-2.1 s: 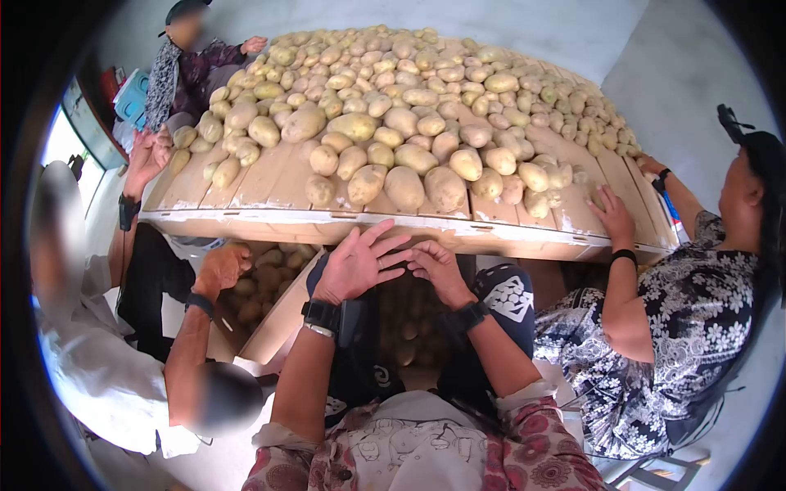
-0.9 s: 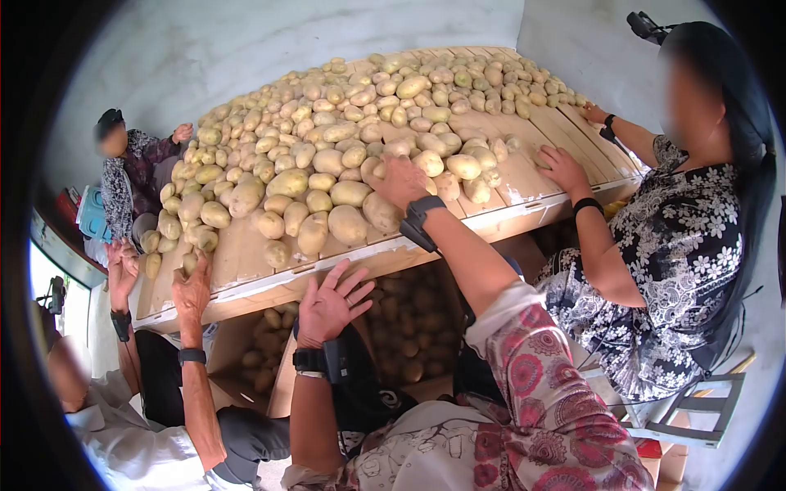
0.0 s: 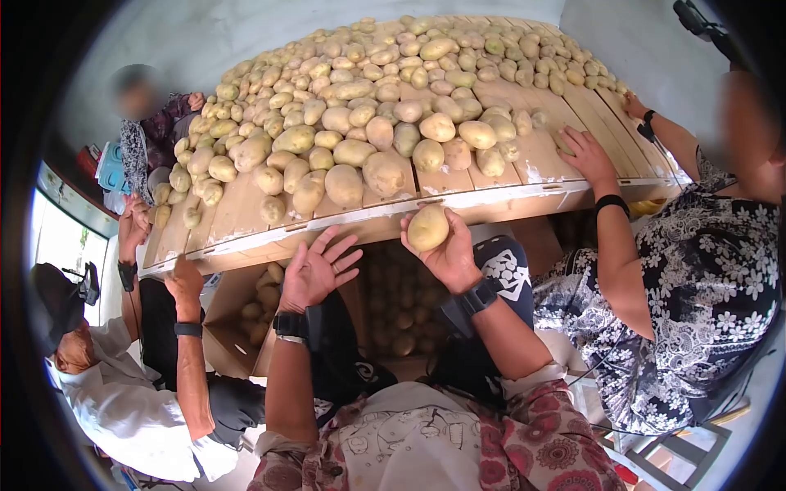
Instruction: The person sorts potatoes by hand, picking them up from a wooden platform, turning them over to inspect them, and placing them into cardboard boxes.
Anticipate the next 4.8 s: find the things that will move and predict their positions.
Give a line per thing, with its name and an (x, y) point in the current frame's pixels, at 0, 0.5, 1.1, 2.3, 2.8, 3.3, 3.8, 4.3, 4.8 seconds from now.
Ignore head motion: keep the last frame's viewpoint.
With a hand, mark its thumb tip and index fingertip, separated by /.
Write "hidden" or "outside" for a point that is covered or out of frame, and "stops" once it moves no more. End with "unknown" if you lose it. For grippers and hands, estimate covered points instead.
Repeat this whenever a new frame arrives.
round yellow potato: (427, 228) (415, 223) (413, 229) (397, 244) (375, 246) (351, 259) (337, 267) (329, 282) (346, 293)
left hand: (300, 239)/(339, 227) (303, 239)/(341, 226) (300, 237)/(335, 224) (304, 249)/(337, 234) (313, 247)/(342, 232) (302, 243)/(345, 239) (323, 270)/(335, 246) (312, 279)/(326, 253) (328, 279)/(340, 260)
right hand: (446, 207)/(424, 207) (435, 211)/(418, 206) (439, 209)/(418, 206) (421, 226)/(404, 220) (392, 233)/(379, 234) (379, 244)/(358, 250) (369, 261)/(353, 259) (362, 278)/(350, 260) (360, 286)/(350, 265)

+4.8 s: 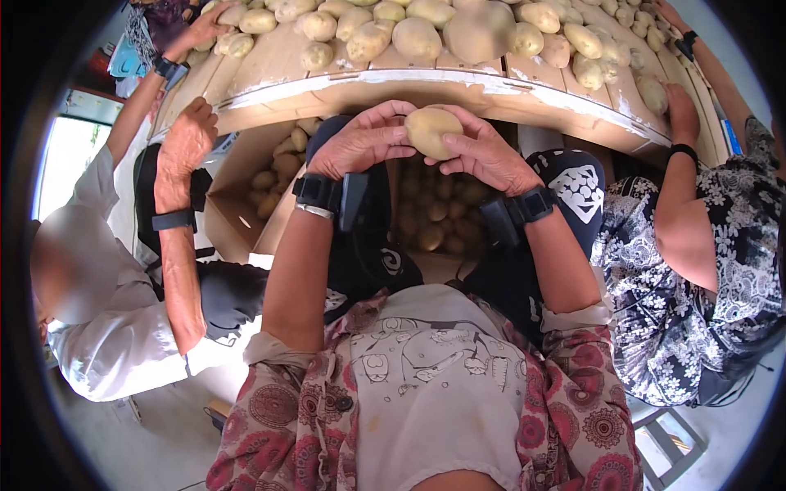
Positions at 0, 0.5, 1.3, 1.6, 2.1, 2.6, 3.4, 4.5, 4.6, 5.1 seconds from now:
round yellow potato: (434, 133) (467, 141) hidden hidden hidden hidden hidden hidden hidden hidden
oval yellow potato: (538, 17) (538, 17) (538, 17) (538, 17) (538, 17) (526, 12) (468, 122) (451, 88) stops
left hand: (400, 121)/(415, 106) (374, 97)/(403, 84) (377, 97)/(403, 82) (367, 100)/(395, 80) (342, 105)/(374, 83) (332, 104)/(367, 83) (419, 96)/(432, 85) (434, 82)/(442, 79) (435, 80)/(444, 79) (434, 73)/(449, 92)
right hand: (448, 131)/(429, 112) (467, 116)/(452, 122) (468, 124)/(461, 126) (457, 136)/(451, 135) (510, 33)/(512, 20) (523, 17)/(539, 5) (464, 86)/(451, 106) (500, 65)/(460, 66) (485, 74)/(456, 70) (476, 78)/(457, 89)

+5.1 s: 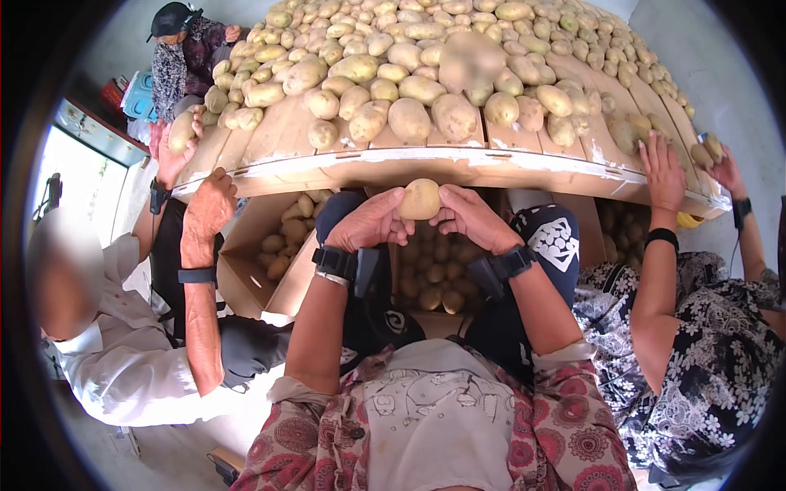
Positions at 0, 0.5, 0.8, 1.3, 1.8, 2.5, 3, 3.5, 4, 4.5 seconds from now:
oblong pale yellow potato: (554, 99) (554, 99) (554, 99) (554, 99) (554, 99) (554, 99) (554, 99) (554, 99) (550, 89) (549, 82)
left hand: (400, 188)/(419, 200) (407, 190)/(418, 200) (413, 203)/(421, 202) (407, 193)/(425, 201) (408, 206)/(419, 190) (373, 175)/(399, 162) (382, 175)/(405, 159) stops
right hand: (442, 188)/(427, 196) (444, 185)/(428, 186) (430, 194)/(425, 194) (424, 200)/(416, 193) (421, 205)/(413, 191) (443, 186)/(436, 190) (428, 208)/(423, 209) (445, 186)/(442, 177) (547, 97)/(560, 77) (539, 89)/(553, 71)

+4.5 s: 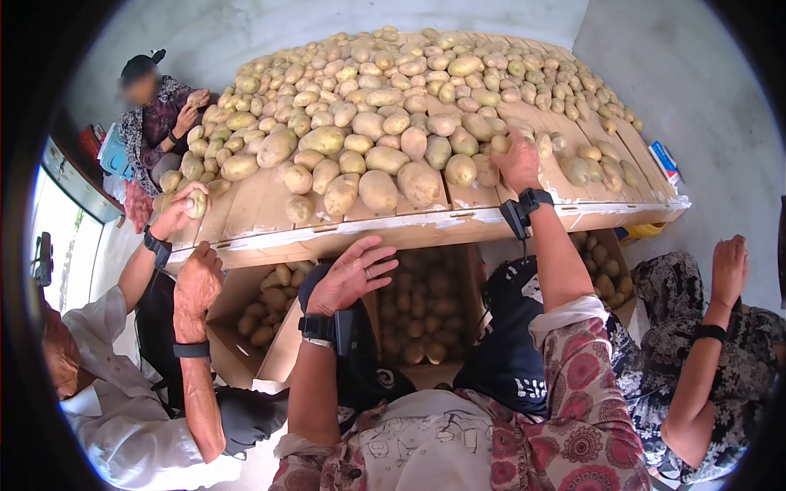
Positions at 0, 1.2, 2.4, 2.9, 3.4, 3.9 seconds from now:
oblong pale yellow potato: (502, 144) (393, 276) (381, 262) (388, 267) stops
right hand: (494, 150)/(506, 130) (410, 234)/(386, 249) (403, 248)/(388, 253) (404, 244)/(391, 266) (405, 240)/(394, 276) (406, 243)/(397, 283)

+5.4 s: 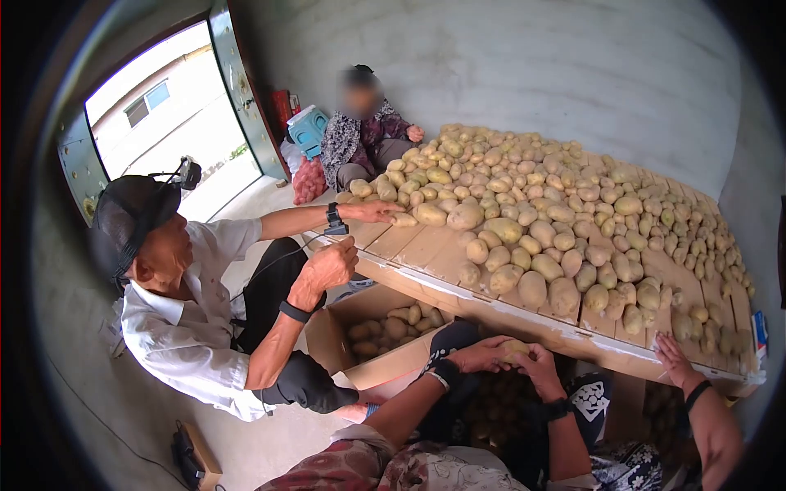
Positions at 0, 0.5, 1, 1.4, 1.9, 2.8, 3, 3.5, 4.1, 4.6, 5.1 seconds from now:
oblong pale yellow potato: (513, 351) (503, 371) (501, 372) (499, 372) hidden hidden hidden hidden hidden hidden hidden
long greenish-yellow potato: (648, 297) (648, 297) (648, 297) (648, 297) (648, 297) (645, 288) (647, 285) (506, 371) (515, 354) stops
left hand: (509, 347)/(516, 343) (503, 361)/(503, 367) (500, 369)/(504, 368) (497, 371)/(504, 365) (498, 362)/(509, 360) (494, 353)/(509, 352) (493, 354)/(508, 353) (499, 360)/(510, 355) (503, 338)/(518, 355) (508, 350)/(520, 351) (505, 353)/(514, 350)
right hand: (517, 354)/(518, 352) (511, 360)/(506, 369) (492, 383)/(497, 360) (487, 380)/(499, 360) (517, 374)/(523, 363) (640, 302)/(648, 281) (645, 291)/(657, 274) (516, 357)/(509, 364) (524, 358)/(524, 345) (518, 371)/(526, 346) (532, 356)/(522, 349)

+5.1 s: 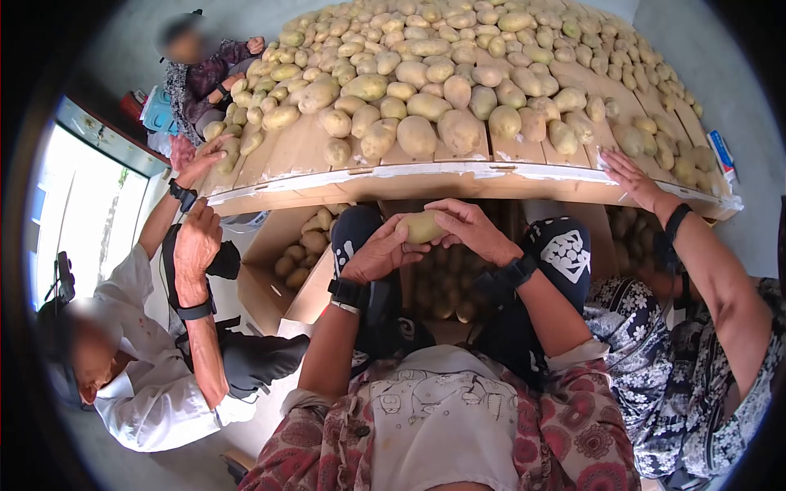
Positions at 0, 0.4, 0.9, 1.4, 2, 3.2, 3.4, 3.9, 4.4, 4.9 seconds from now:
long greenish-yellow potato: (421, 227) (415, 218) (413, 220) (407, 222) (398, 229) (411, 220) (410, 221) (419, 245) (435, 238) hidden
left hand: (403, 225)/(418, 217) (387, 209)/(422, 227) (377, 203)/(416, 205) (368, 202)/(407, 201) (385, 220)/(403, 205) (389, 213)/(413, 208) (384, 209)/(411, 205) (409, 226)/(429, 225) (382, 206)/(416, 208) (379, 206)/(416, 209)
right hand: (438, 217)/(426, 211) (435, 204)/(420, 208) (435, 201)/(423, 213) (430, 213)/(419, 205) (423, 232)/(418, 214) (433, 208)/(423, 219) (431, 206)/(426, 219) (416, 251)/(404, 229) (429, 242)/(428, 230) (436, 221)/(432, 222)

